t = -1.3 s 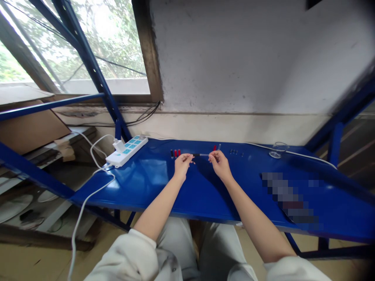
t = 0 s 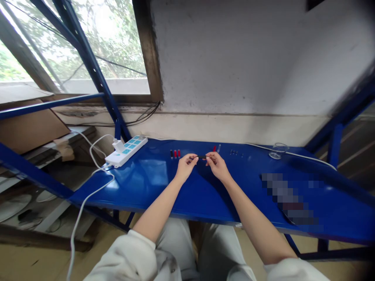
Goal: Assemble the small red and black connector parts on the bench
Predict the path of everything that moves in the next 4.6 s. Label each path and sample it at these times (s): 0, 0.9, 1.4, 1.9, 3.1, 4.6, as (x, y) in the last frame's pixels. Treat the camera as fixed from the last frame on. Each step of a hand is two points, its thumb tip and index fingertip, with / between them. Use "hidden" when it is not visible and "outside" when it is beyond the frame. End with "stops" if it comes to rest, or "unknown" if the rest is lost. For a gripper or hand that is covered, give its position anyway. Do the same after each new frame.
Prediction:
black connector sleeve: (200, 158) (190, 143) (183, 152) stops
red connector sleeve: (214, 149) (214, 149) (214, 149) (214, 149) hidden (199, 155)
clear plastic cap: (204, 158) (193, 146) (183, 156) (182, 156) (183, 157) hidden
clear plastic cap: (219, 147) (219, 147) (219, 147) (219, 147) (219, 147) (208, 152)
left hand: (198, 158)/(198, 156) (188, 141)/(188, 141) (181, 149)/(183, 150) (181, 149)/(183, 149) (212, 155)/(216, 145) (196, 156)/(195, 155)
right hand: (207, 158)/(207, 156) (208, 161)/(212, 144) (209, 162)/(210, 145) (208, 162)/(208, 146) (219, 165)/(219, 157) (215, 150)/(213, 151)

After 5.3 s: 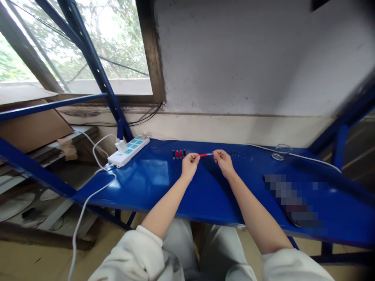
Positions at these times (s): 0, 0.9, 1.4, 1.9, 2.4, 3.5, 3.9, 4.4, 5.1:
red connector sleeve: (203, 155) (192, 152) (190, 153) (190, 153) (190, 153) (190, 153) hidden hidden (206, 157)
clear plastic cap: (209, 155) (196, 156) (190, 157) (190, 157) hidden hidden hidden hidden hidden
left hand: (199, 156)/(198, 155) (190, 148)/(191, 149) (189, 150)/(190, 151) (190, 149)/(192, 146) (201, 158)/(201, 162) (200, 159)/(200, 165) (194, 157)/(190, 147) (191, 156)/(190, 148) (203, 157)/(202, 156)
right hand: (214, 152)/(214, 154) (210, 156)/(208, 156) (210, 156)/(208, 156) (210, 156)/(208, 156) (211, 156)/(210, 158) (211, 156)/(210, 158) (211, 156)/(210, 159) (210, 157)/(210, 159) (212, 152)/(212, 162)

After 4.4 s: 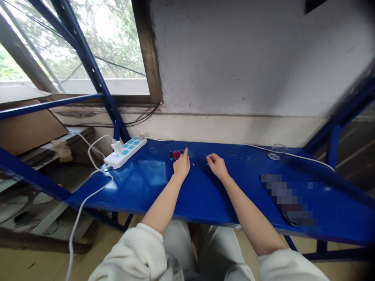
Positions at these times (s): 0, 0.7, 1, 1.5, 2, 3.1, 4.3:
red connector sleeve: hidden (203, 158) (202, 157) (199, 155) (200, 160) (217, 150) (216, 151)
clear plastic cap: hidden hidden hidden (204, 156) hidden hidden (221, 148)
left hand: (188, 157)/(187, 149) (200, 158)/(200, 157) (199, 157)/(199, 160) (194, 154)/(195, 156) (198, 155)/(198, 158) (200, 163)/(202, 160) (200, 164)/(202, 162)
right hand: (208, 157)/(207, 160) (210, 153)/(209, 163) (209, 154)/(209, 162) (208, 153)/(208, 156) (203, 158)/(201, 158) (215, 152)/(217, 152) (218, 153)/(218, 153)

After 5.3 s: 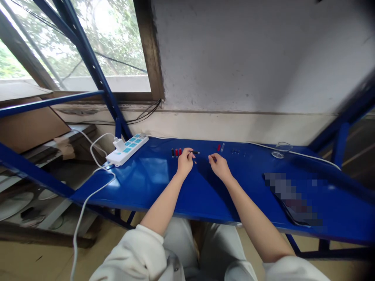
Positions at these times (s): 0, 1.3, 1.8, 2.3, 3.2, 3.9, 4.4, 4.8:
clear plastic cap: (198, 153) (205, 156) (205, 155) (204, 153) (201, 153) hidden hidden hidden
left hand: (191, 153)/(194, 151) (200, 153)/(199, 152) (199, 153)/(198, 155) (191, 149)/(193, 153) (200, 154)/(200, 157) (200, 158)/(202, 156) (202, 161)/(206, 161) (203, 161)/(206, 162)
right hand: (210, 156)/(209, 160) (209, 155)/(209, 157) (209, 155)/(209, 154) (211, 154)/(211, 153) (202, 161)/(202, 161) (216, 155)/(218, 156) (219, 153)/(220, 154) (219, 153)/(220, 154)

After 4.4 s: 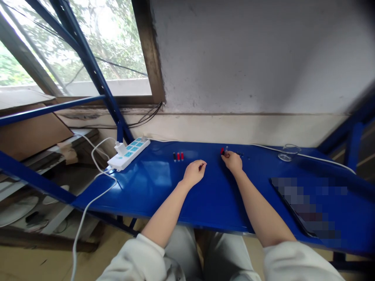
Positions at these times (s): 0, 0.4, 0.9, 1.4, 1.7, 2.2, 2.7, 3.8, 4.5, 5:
red connector sleeve: (182, 156) (182, 156) (182, 156) (182, 155) (182, 155) (206, 160) (203, 158) (202, 162) (215, 160) (222, 156)
clear plastic cap: (182, 160) (182, 160) (182, 160) hidden hidden hidden (207, 157) (225, 162) (227, 158) (227, 157)
left hand: (205, 165)/(209, 165) (206, 165)/(209, 166) (205, 166)/(209, 165) (188, 160)/(181, 147) (185, 158)/(186, 153) (203, 159)/(204, 157) (199, 155)/(200, 157) (204, 160)/(203, 159) (217, 161)/(217, 160) (223, 158)/(222, 159)
right hand: (223, 156)/(224, 157) (222, 156)/(224, 157) (223, 156)/(226, 158) (225, 160)/(228, 160) (219, 160)/(223, 164) (212, 154)/(211, 164) (209, 159)/(208, 157) (225, 166)/(225, 166) (227, 161)/(227, 162) (227, 160)/(228, 161)

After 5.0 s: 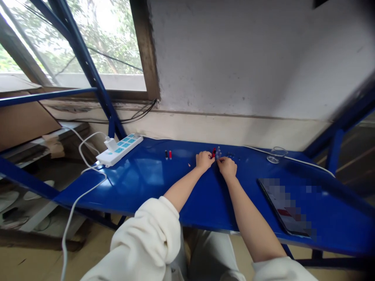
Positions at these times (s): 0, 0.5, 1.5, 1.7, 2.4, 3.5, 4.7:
red connector sleeve: (171, 155) (171, 155) (183, 154) (187, 154) (198, 157) (194, 158) (212, 158)
clear plastic cap: (171, 158) (171, 158) (186, 156) (190, 155) (201, 159) (216, 162) (219, 159)
left hand: (214, 158)/(213, 158) (213, 158)/(209, 158) (176, 156)/(174, 151) (184, 153)/(186, 152) (196, 155)/(196, 155) (197, 159)/(196, 159) (213, 161)/(211, 161)
right hand: (218, 160)/(219, 161) (218, 161)/(220, 161) (205, 162)/(207, 167) (203, 159)/(204, 163) (203, 156)/(202, 162) (215, 167)/(215, 166) (219, 164)/(221, 164)

